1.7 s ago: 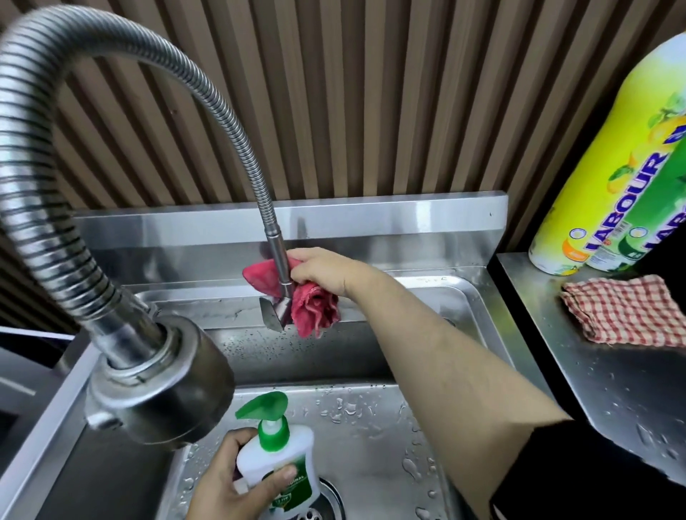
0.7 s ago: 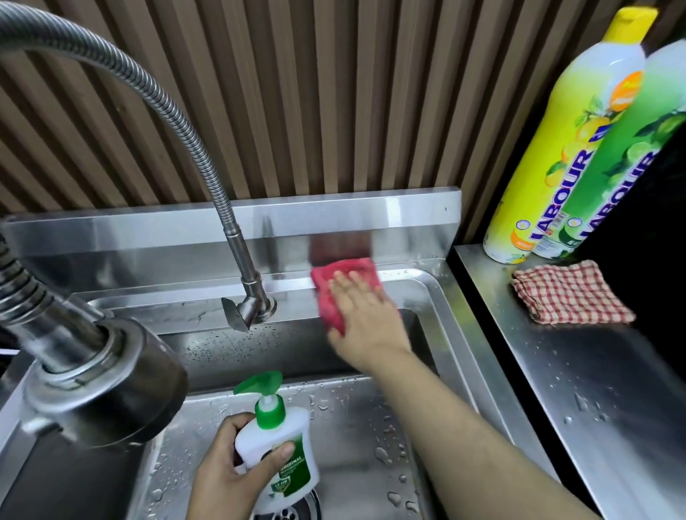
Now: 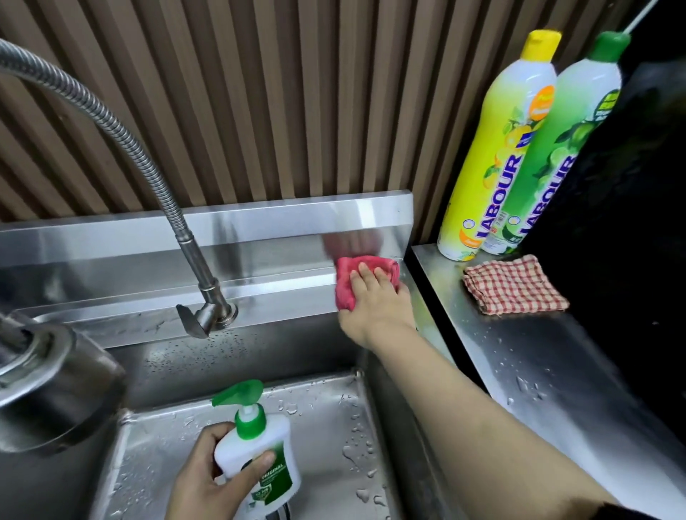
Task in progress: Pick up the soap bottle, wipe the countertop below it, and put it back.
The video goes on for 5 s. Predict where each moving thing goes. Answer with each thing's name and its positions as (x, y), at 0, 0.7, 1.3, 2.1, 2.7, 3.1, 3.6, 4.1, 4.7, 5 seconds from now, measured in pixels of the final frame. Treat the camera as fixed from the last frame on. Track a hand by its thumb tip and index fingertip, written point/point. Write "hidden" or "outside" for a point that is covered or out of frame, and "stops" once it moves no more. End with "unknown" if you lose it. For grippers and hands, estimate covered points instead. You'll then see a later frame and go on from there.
red cleaning cloth: (364, 279) (392, 237) (233, 248) (360, 239) (203, 252) (291, 285) (309, 305) (267, 303) (387, 312) (433, 411)
white Dettol soap bottle with green pump: (258, 459) (267, 436) (230, 436) (253, 431) (228, 444) (238, 452) (249, 442) (233, 453) (307, 315) (352, 265)
left hand: (288, 470)/(255, 429) (296, 454)/(266, 412) (258, 462)/(230, 418) (272, 445)/(249, 409) (250, 457)/(224, 423) (262, 472)/(237, 429) (269, 461)/(246, 422) (266, 484)/(237, 431) (320, 320)/(296, 297) (364, 265)/(344, 249)
right hand: (342, 304)/(353, 265) (376, 250)/(390, 209) (246, 290)/(212, 233) (358, 272)/(342, 232) (235, 271)/(186, 255) (289, 279)/(286, 279) (289, 321)/(289, 279) (230, 348)/(234, 291) (375, 309)/(387, 279) (417, 403)/(418, 356)

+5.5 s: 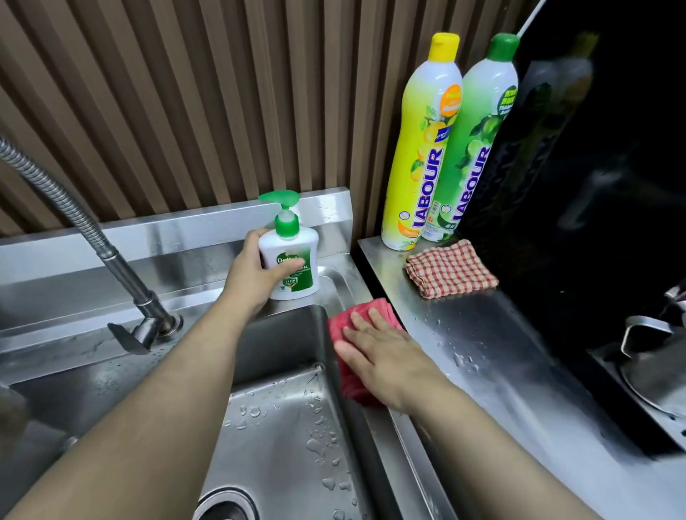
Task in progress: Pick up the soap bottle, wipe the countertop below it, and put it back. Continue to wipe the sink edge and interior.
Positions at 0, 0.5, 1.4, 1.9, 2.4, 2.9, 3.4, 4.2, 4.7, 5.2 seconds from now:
red cleaning cloth: (362, 345) (381, 392) outside outside outside outside outside outside hidden hidden
left hand: (302, 262)/(281, 233) (292, 267)/(273, 238) (402, 402)/(420, 362) (436, 485)/(453, 433) outside outside outside unknown
right hand: (335, 343)/(341, 316) (363, 415)/(364, 384) outside outside outside outside outside unknown

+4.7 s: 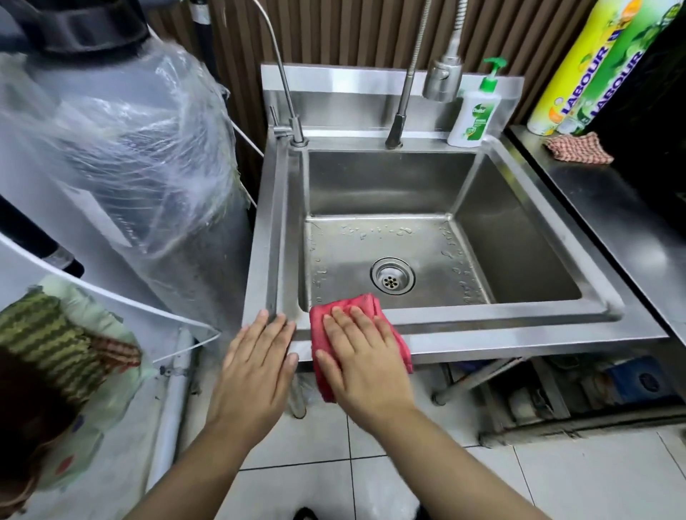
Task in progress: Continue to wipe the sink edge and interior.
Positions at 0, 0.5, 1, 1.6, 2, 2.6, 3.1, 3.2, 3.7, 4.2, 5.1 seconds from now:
red cleaning cloth: (354, 341) (327, 339) (272, 316) (283, 209) (289, 164) (289, 143) (284, 143) (284, 152) (288, 160) (319, 118) (362, 136)
left hand: (293, 347)/(289, 327) (244, 374)/(252, 344) (244, 389)/(252, 355) (277, 275)/(266, 255) (281, 242)/(273, 242) (290, 194)/(282, 190) (282, 191)/(276, 190) (282, 199)/(278, 198) (277, 195)/(279, 190) (305, 141)/(296, 138) (305, 147)/(298, 144)
right hand: (321, 352)/(329, 326) (303, 347)/(302, 318) (253, 331)/(235, 293) (265, 221)/(255, 201) (272, 168)/(263, 150) (276, 152)/(269, 136) (270, 155)/(263, 139) (271, 168)/(258, 155) (271, 181)/(262, 157) (304, 129)/(308, 115) (352, 166)/(360, 141)

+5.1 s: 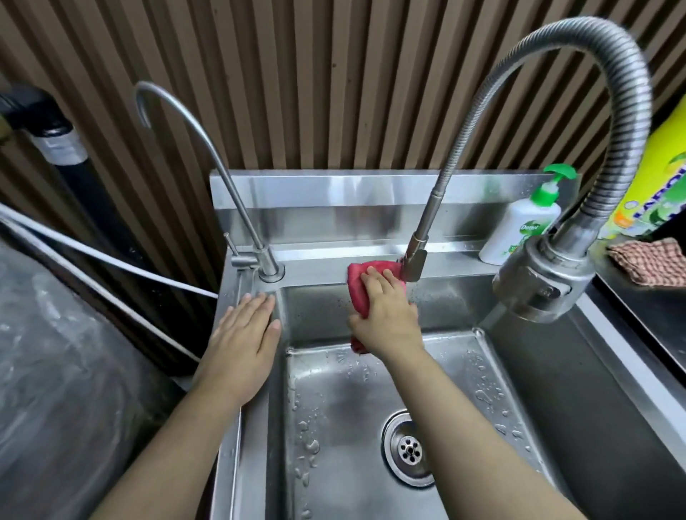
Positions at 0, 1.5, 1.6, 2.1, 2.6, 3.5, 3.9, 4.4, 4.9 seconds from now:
red cleaning cloth: (370, 295) (366, 373) (341, 376) outside outside outside outside outside outside
left hand: (277, 320)/(270, 287) (266, 360)/(260, 326) (266, 361)/(259, 325) (266, 432)/(257, 381) outside outside outside/(445, 487) outside outside
right hand: (353, 313)/(363, 271) (346, 375)/(367, 342) (316, 380)/(339, 344) outside outside outside outside/(534, 479) outside outside

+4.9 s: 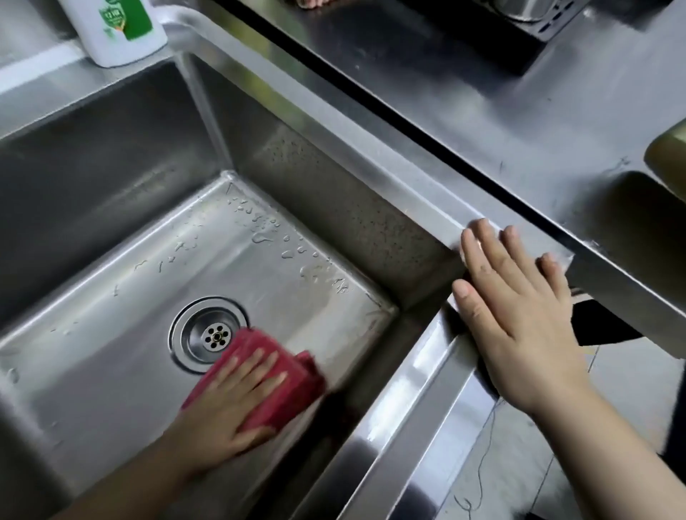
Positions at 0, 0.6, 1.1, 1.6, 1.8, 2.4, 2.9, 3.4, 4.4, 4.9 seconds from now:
red cleaning cloth: (259, 386) (292, 367) (315, 285) (330, 312) (298, 283) (214, 210) (247, 231) (36, 371) (239, 222) (339, 312)
left hand: (275, 427)/(283, 367) (313, 403)/(315, 355) (343, 293)/(329, 272) (360, 337)/(344, 298) (323, 304)/(307, 271) (248, 205)/(210, 198) (281, 238)/(256, 222) (78, 329)/(28, 366) (270, 229)/(243, 209) (372, 341)/(366, 301)
right hand: (463, 281)/(461, 224) (465, 275)/(458, 226) (463, 252)/(463, 189) (357, 143)/(326, 107) (348, 147)/(321, 114) (342, 141)/(322, 113) (343, 138)/(324, 111) (342, 143)/(322, 116) (347, 146)/(327, 117) (351, 146)/(329, 112)

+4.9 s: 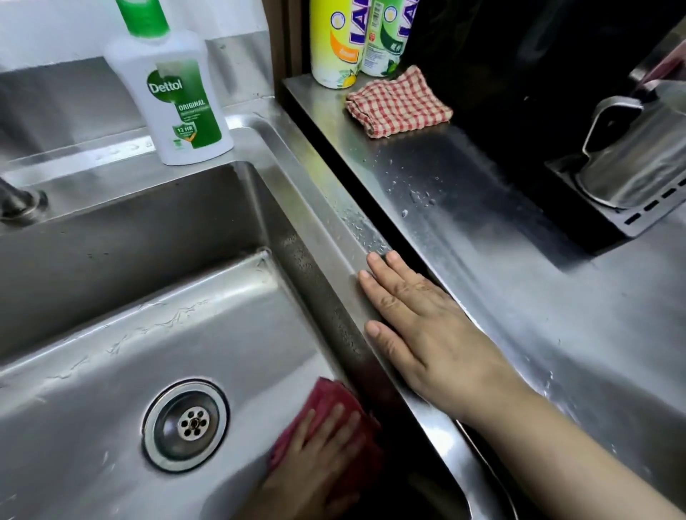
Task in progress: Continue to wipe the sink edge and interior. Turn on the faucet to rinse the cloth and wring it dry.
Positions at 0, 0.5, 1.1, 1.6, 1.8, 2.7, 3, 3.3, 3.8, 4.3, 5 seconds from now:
red cleaning cloth: (327, 440) (225, 460) (21, 455) outside (22, 475) (99, 472) (112, 457) (102, 461) (111, 458) (116, 482) (106, 460)
flexible metal faucet spout with spray head: hidden hidden hidden hidden outside (18, 433) (39, 424) (55, 411) stops
left hand: (353, 491)/(362, 432) (194, 515)/(244, 452) outside/(40, 414) outside outside/(32, 402) (49, 422)/(93, 409) (44, 424)/(111, 391) (43, 426)/(102, 402) (62, 421)/(108, 408) (64, 425)/(128, 415) (86, 474)/(93, 418)

